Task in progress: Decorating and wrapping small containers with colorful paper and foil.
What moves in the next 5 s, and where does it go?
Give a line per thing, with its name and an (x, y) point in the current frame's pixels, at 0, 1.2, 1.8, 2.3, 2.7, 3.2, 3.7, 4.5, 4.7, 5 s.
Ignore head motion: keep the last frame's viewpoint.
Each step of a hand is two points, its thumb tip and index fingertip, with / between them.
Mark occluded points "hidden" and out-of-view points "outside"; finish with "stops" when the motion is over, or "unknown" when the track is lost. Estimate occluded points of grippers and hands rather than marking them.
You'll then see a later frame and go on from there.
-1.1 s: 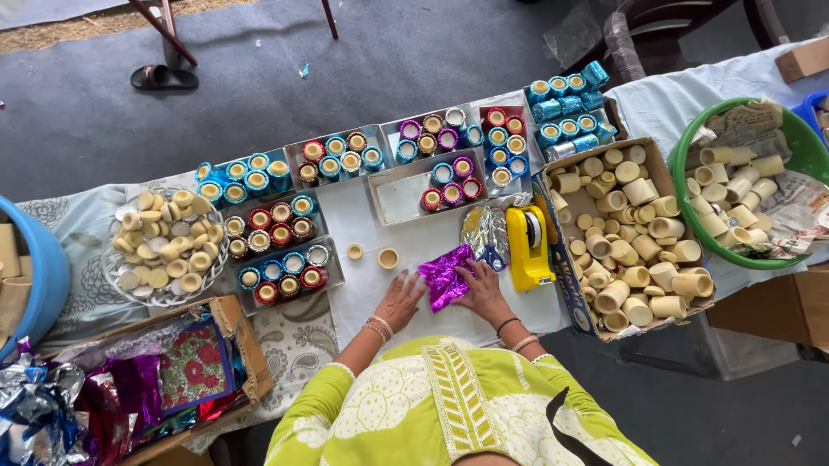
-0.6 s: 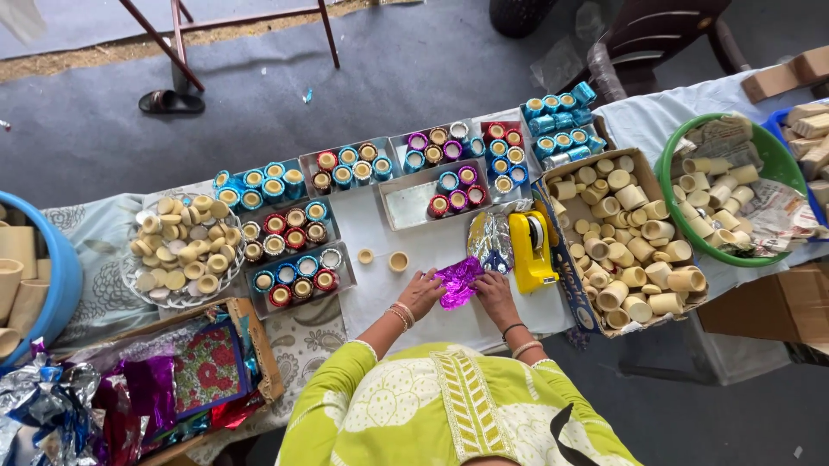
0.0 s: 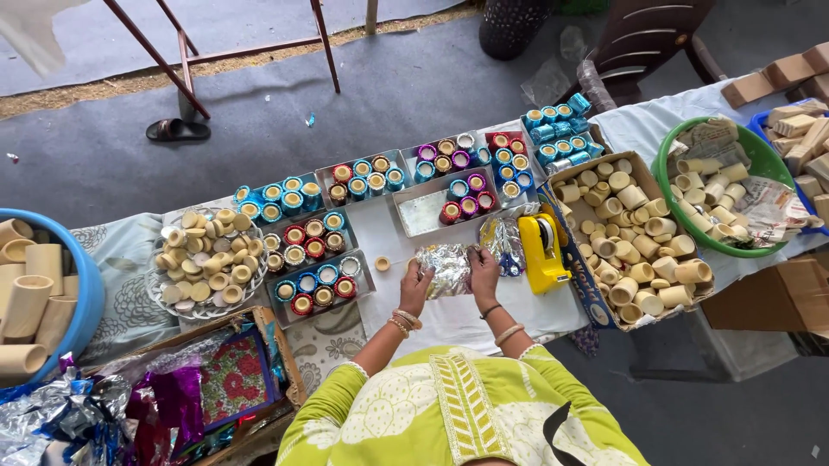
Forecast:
small cylindrical wooden container: (414, 269) (414, 269) (414, 269) (414, 269) (414, 255) (448, 277) (446, 271) stops
left hand: (432, 270)/(427, 269) (447, 295)/(444, 278) (447, 294)/(439, 276) (435, 284)/(439, 270) (420, 265)/(412, 245) (447, 283)/(451, 261) (443, 277)/(442, 255) (454, 281)/(450, 255) stops
right hand: (470, 248)/(468, 253) (467, 241)/(471, 246) (469, 245)/(474, 240) (451, 277)/(448, 254) (446, 281)/(449, 248) (458, 274)/(450, 244) (459, 277)/(460, 259) (466, 258)/(470, 256) (461, 259)/(463, 258) (454, 266)/(455, 262)

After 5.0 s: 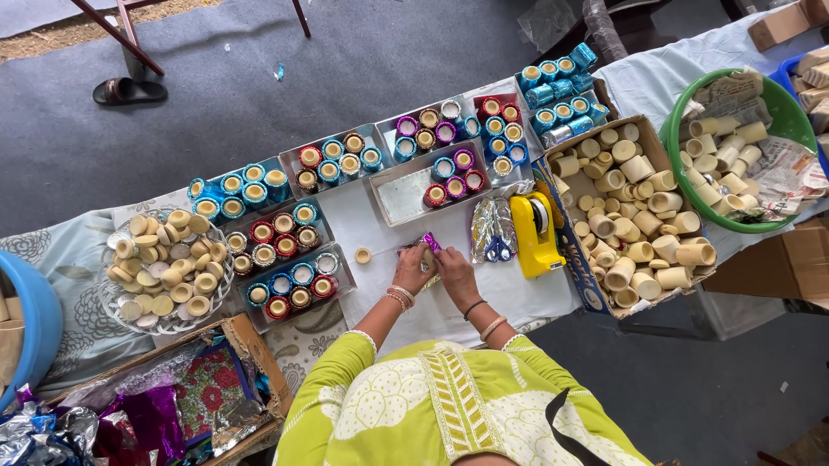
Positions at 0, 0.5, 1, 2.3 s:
left hand: (437, 268)/(429, 245) (420, 263)/(421, 241) (406, 264)/(409, 237) (426, 258)/(430, 249)
right hand: (435, 260)/(437, 255) (442, 267)/(433, 251) (443, 264)/(432, 247) (453, 251)/(445, 230)

